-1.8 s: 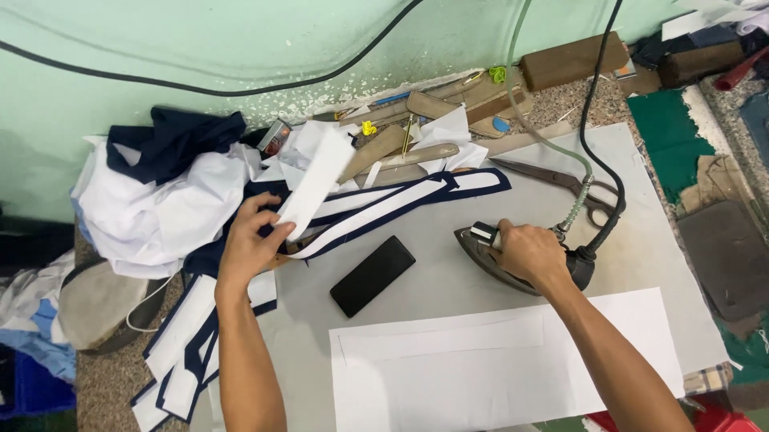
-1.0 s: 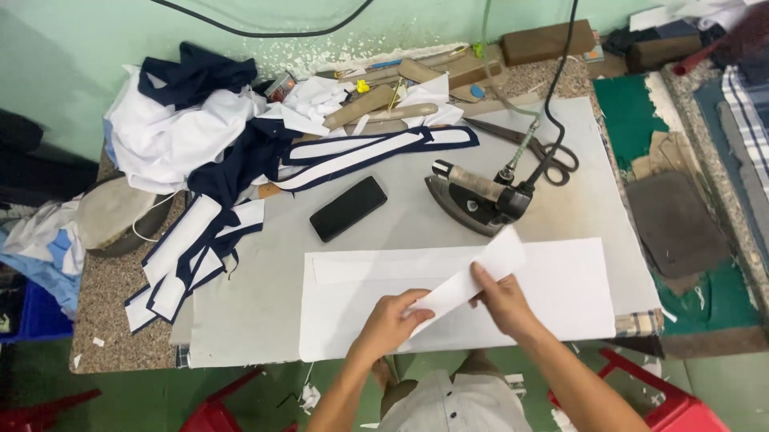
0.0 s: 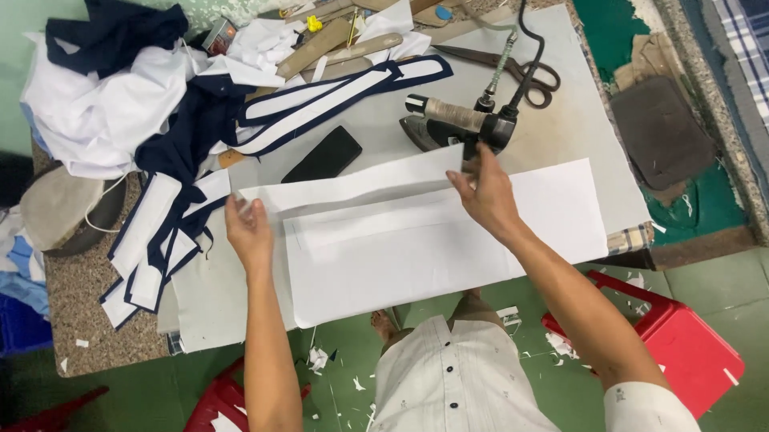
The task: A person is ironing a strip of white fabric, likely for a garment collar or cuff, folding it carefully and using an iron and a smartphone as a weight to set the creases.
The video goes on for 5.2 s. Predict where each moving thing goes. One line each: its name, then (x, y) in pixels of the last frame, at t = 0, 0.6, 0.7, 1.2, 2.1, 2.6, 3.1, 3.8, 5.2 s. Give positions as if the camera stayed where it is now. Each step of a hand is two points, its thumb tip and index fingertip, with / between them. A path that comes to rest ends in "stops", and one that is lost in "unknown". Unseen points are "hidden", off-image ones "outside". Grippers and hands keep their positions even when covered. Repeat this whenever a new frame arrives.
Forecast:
steam iron with wrapped handle: (454, 127) (462, 135) (493, 149) (486, 261) (322, 293) (504, 257) (567, 143) (482, 129) (482, 129)
white collar strip: (348, 186) (340, 183) (340, 183) (340, 183) (340, 183) (340, 183) (340, 183) (331, 190) (396, 261)
left hand: (262, 206)/(238, 203) (489, 249)/(457, 224) (483, 243)/(450, 219) (349, 294)/(327, 277) (288, 319)/(260, 301) (338, 269)/(309, 252) (346, 261)/(312, 250) (347, 266)/(324, 249) (310, 276)/(292, 274)
right hand: (458, 170)/(474, 153) (457, 138)/(460, 109) (481, 149)/(500, 130) (476, 267)/(489, 254) (292, 300)/(301, 281) (482, 269)/(491, 252) (542, 139)/(559, 124) (397, 166)/(385, 146) (485, 244)/(504, 225)

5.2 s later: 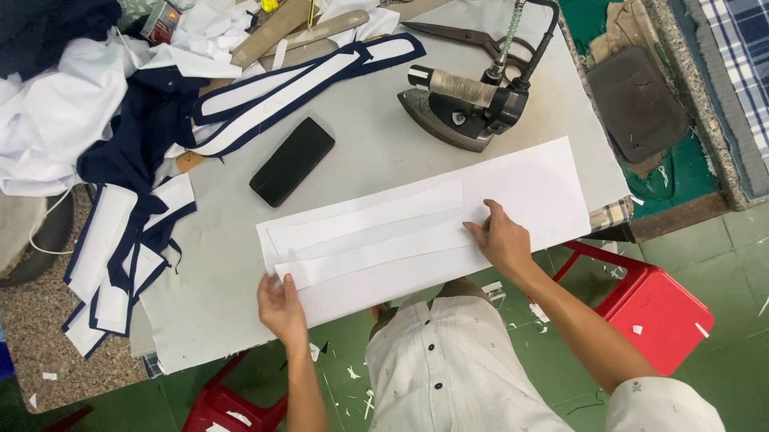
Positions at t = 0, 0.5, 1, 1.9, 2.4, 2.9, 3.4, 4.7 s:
steam iron with wrapped handle: (459, 107) (459, 107) (459, 107) (456, 101) (470, 130) (445, 237) (447, 237) (394, 246)
left hand: (289, 276)/(269, 276) (348, 290)/(323, 269) (347, 291)/(325, 271) (421, 288)/(396, 263) (384, 298)/(360, 271) (354, 290)/(331, 264) (309, 298)/(277, 284) (325, 298)/(296, 276)
right hand: (469, 227)/(486, 206) (461, 256)/(460, 227) (465, 260)/(462, 230) (496, 111)/(462, 87) (445, 139)/(444, 107) (426, 264)/(416, 229) (430, 258)/(432, 233) (380, 272)/(382, 252)

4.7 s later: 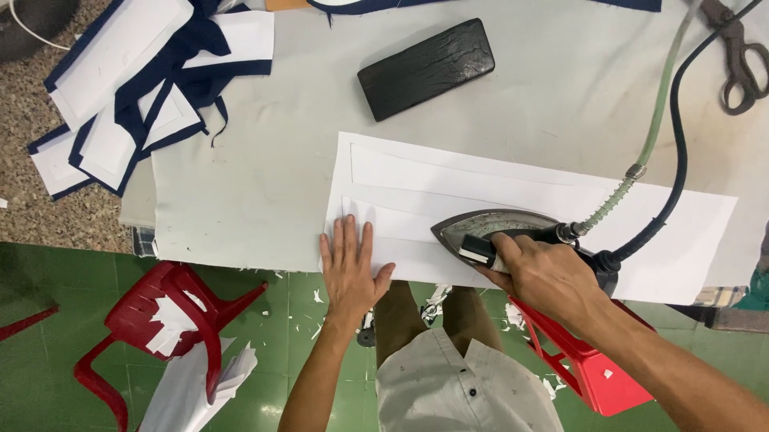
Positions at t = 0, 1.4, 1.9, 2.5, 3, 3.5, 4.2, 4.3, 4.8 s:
steam iron with wrapped handle: (524, 250) (579, 250) (663, 267) outside (559, 225) (523, 241) (520, 239) (520, 237) (509, 235)
black smartphone: (425, 68) (400, 212) (517, 245) (606, 249) stops
left hand: (394, 261)/(369, 220) (419, 241)/(400, 214) (539, 270)/(531, 243) (642, 282)/(623, 249) (372, 289)/(340, 285) (421, 256)/(401, 224) (407, 250)/(379, 218) stops
right hand: (489, 270)/(496, 245) (553, 281)/(560, 244) (651, 292)/(656, 268) outside (541, 268)/(548, 220) (506, 278)/(502, 240) (496, 267)/(492, 228) (499, 264)/(496, 230) (489, 258)/(486, 229)

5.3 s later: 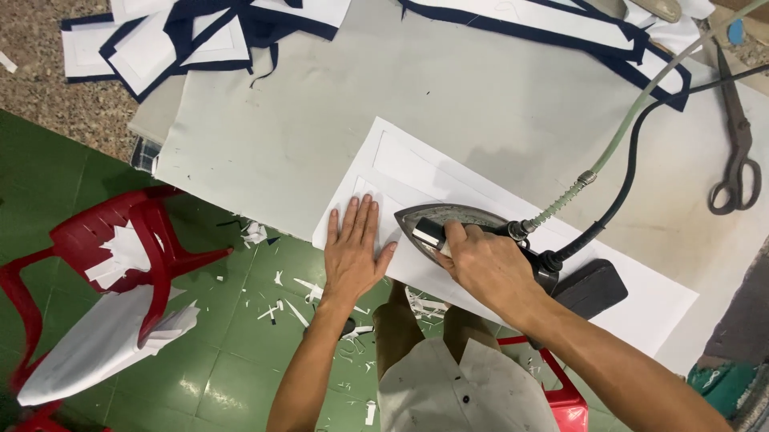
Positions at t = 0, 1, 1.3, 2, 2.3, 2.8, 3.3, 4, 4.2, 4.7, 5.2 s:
steam iron with wrapped handle: (473, 246) (483, 259) (469, 248) (467, 246) (467, 244) (416, 201) (460, 235) (512, 265) (486, 247) (389, 198) (391, 206)
left hand: (396, 240)/(375, 201) (382, 258)/(369, 232) (378, 248)/(363, 212) (377, 247)/(363, 212) (379, 246)/(363, 211) (377, 242)/(360, 207) (379, 245)/(362, 210) (371, 246)/(349, 213) (371, 244)/(349, 212) (487, 309)/(468, 278) (574, 304)/(579, 279)
right hand: (449, 257)/(455, 232) (469, 296)/(471, 266) (497, 301)/(482, 275) (504, 292)/(479, 260) (433, 261)/(445, 222) (379, 209)/(401, 182) (423, 245)/(441, 216) (477, 274)/(489, 238) (452, 259)/(465, 224) (344, 221)/(359, 186) (341, 225)/(364, 196)

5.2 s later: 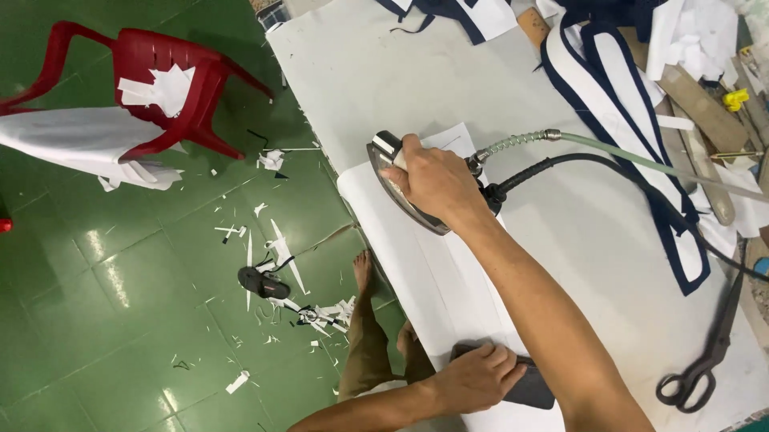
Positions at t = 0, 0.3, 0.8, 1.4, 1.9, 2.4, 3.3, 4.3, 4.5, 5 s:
steam iron with wrapped handle: (430, 186) (433, 189) (429, 188) (401, 176) (393, 168) (392, 166) (393, 160) (386, 137) (385, 131) (510, 110)
black smartphone: (509, 374) (475, 300) (471, 294) (471, 293) (461, 281) (459, 277) (459, 277) (459, 275) (459, 275) (409, 170)
left hand: (505, 380)/(524, 362) (474, 316)/(501, 294) (480, 324)/(499, 291) (473, 322)/(499, 285) (466, 302)/(489, 280) (461, 301)/(482, 277) (460, 298)/(484, 271) (454, 291)/(484, 272) (449, 289)/(481, 272) (413, 193)/(423, 160)
right hand: (383, 169)/(415, 164) (390, 171)/(414, 166) (388, 172)/(412, 167) (353, 175)/(386, 160) (352, 165)/(376, 155) (349, 166)/(375, 152) (347, 162)/(371, 149) (340, 144)/(361, 128) (339, 140)/(361, 123) (459, 125)/(496, 92)

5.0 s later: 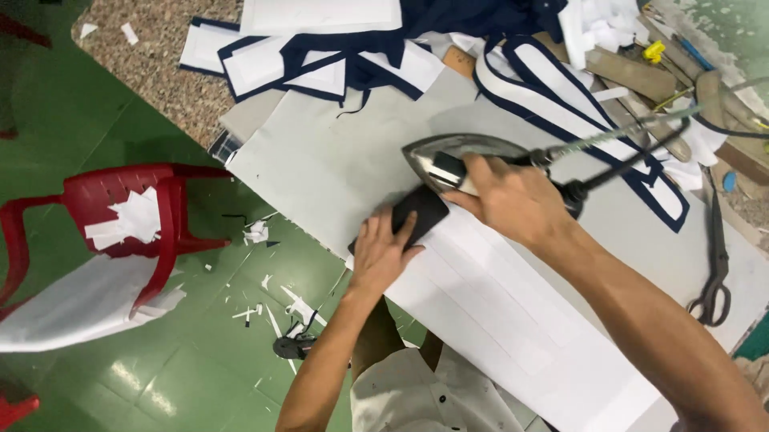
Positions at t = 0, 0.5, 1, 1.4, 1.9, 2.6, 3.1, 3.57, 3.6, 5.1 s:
steam iron with wrapped handle: (487, 174) (473, 278) (475, 283) (472, 286) (469, 283) (498, 314) (546, 360) (543, 360) (543, 360) (531, 357)
black smartphone: (404, 221) (405, 211) (407, 210) (354, 168) (355, 165) (381, 230) (421, 258) (410, 237) (410, 236) (405, 232)
left hand: (420, 248)/(417, 217) (403, 221)/(408, 204) (402, 218)/(410, 202) (356, 168)/(364, 154) (368, 180)/(362, 149) (375, 250)/(408, 216) (405, 278)/(448, 254) (397, 257)/(435, 230) (398, 258)/(435, 230) (392, 255)/(431, 224)
right hand: (448, 200)/(467, 161) (436, 287)/(449, 261) (430, 288)/(451, 271) (429, 283)/(452, 270) (429, 279)/(450, 259) (457, 309)/(478, 306) (508, 357)/(528, 353) (505, 351)/(526, 347) (504, 350)/(526, 347) (498, 340)/(520, 337)

